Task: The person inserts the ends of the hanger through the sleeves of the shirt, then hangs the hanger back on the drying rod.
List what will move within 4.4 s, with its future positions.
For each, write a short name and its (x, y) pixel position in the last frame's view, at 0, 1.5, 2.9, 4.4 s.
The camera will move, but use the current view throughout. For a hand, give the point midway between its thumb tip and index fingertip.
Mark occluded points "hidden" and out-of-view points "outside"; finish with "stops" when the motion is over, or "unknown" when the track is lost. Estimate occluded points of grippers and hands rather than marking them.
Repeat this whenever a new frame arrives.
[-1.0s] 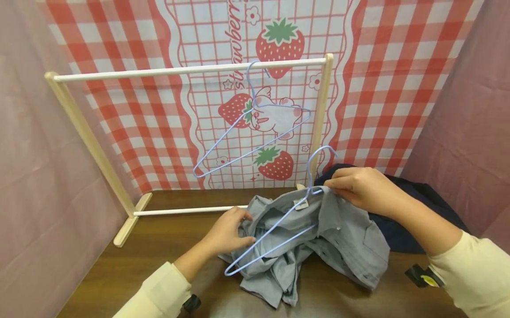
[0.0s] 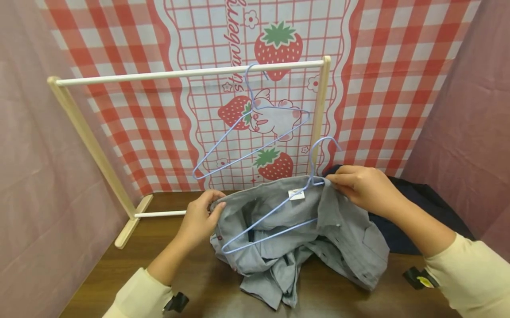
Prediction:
gray button-up shirt: (300, 237) (290, 232) (289, 231) (281, 232)
light blue wire hanger: (295, 207) (296, 183) (294, 183) (279, 181)
left hand: (231, 201) (268, 222) (251, 190) (231, 198)
right hand: (334, 184) (328, 170) (327, 174) (341, 178)

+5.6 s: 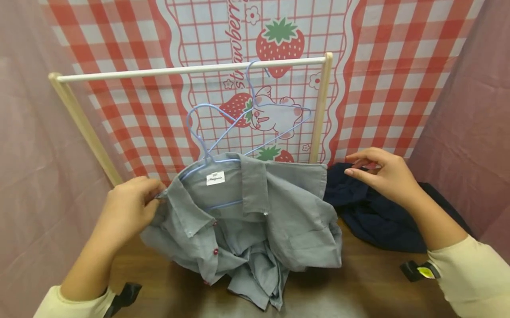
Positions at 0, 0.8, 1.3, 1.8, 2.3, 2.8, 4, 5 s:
gray button-up shirt: (247, 226) (206, 238) (184, 243) (166, 248) (152, 254) (143, 248) (133, 209) (151, 198)
light blue wire hanger: (216, 177) (170, 186) (147, 192) (131, 198) (120, 206) (118, 196) (109, 135) (129, 123)
left hand: (167, 198) (118, 205) (90, 211) (71, 215) (59, 221) (56, 216) (47, 160) (80, 146)
right hand: (351, 166) (337, 155) (328, 144) (321, 139) (318, 141) stops

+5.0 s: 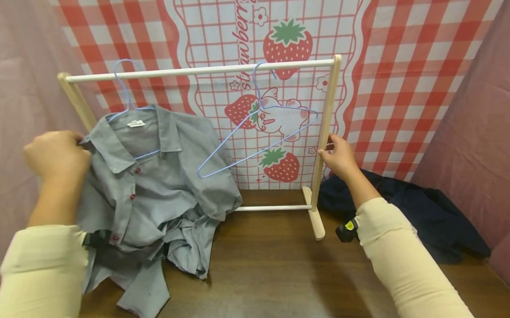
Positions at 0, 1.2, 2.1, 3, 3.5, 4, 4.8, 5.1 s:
gray button-up shirt: (155, 199) (158, 205) (144, 206) stops
left hand: (86, 145) (97, 150) (152, 165) (234, 219) (280, 225) (309, 224) (341, 214) (350, 213)
right hand: (324, 145) (324, 146) (333, 162) (346, 203) (368, 214) (399, 215) (437, 211) (445, 208)

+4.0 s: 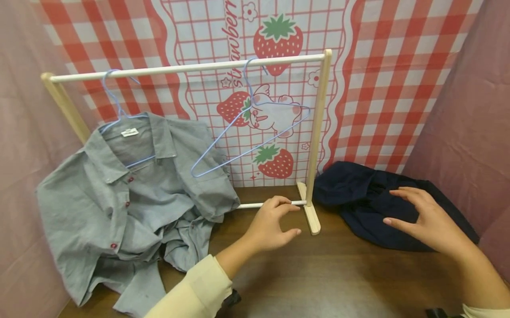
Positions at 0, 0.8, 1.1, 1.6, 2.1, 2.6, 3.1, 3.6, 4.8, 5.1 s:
navy blue shirt: (389, 205) (389, 205) (389, 205) (389, 205) (389, 205) (389, 205) (389, 205) (389, 205) (389, 205) (390, 234)
left hand: (304, 219) (335, 209) (343, 207) (348, 199) (357, 209) (361, 215) (363, 223) (363, 233) (352, 217) (354, 219)
right hand: (391, 207) (428, 202) (435, 199) (433, 200) (416, 210) (417, 222) (416, 231) (416, 240) (439, 228) (429, 223)

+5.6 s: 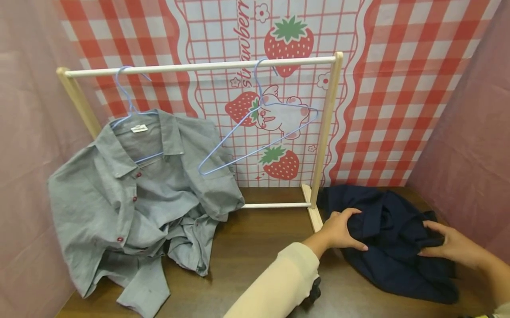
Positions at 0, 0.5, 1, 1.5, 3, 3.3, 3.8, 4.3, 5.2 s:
navy blue shirt: (394, 241) (389, 242) (386, 236) (385, 236) (330, 236) (314, 236) (294, 236) (299, 247) (297, 252)
left hand: (367, 229) (365, 225) (359, 219) (353, 215) (293, 223) (277, 223) (260, 224) (260, 229) (250, 238)
right hand: (417, 237) (409, 235) (408, 230) (409, 232) (350, 228) (335, 227) (315, 220) (319, 230) (328, 233)

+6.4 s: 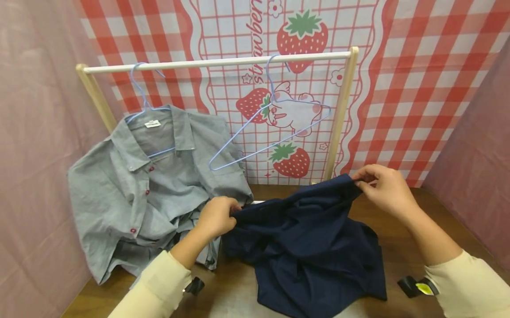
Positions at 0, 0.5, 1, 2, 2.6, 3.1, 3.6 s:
navy blue shirt: (309, 246) (315, 238) (318, 239) (319, 208) (314, 247) (315, 253) (315, 253)
left hand: (240, 213) (236, 198) (229, 189) (180, 124) (235, 190) (242, 218) (253, 210)
right hand: (359, 181) (402, 157) (422, 157) (430, 115) (418, 173) (388, 208) (389, 215)

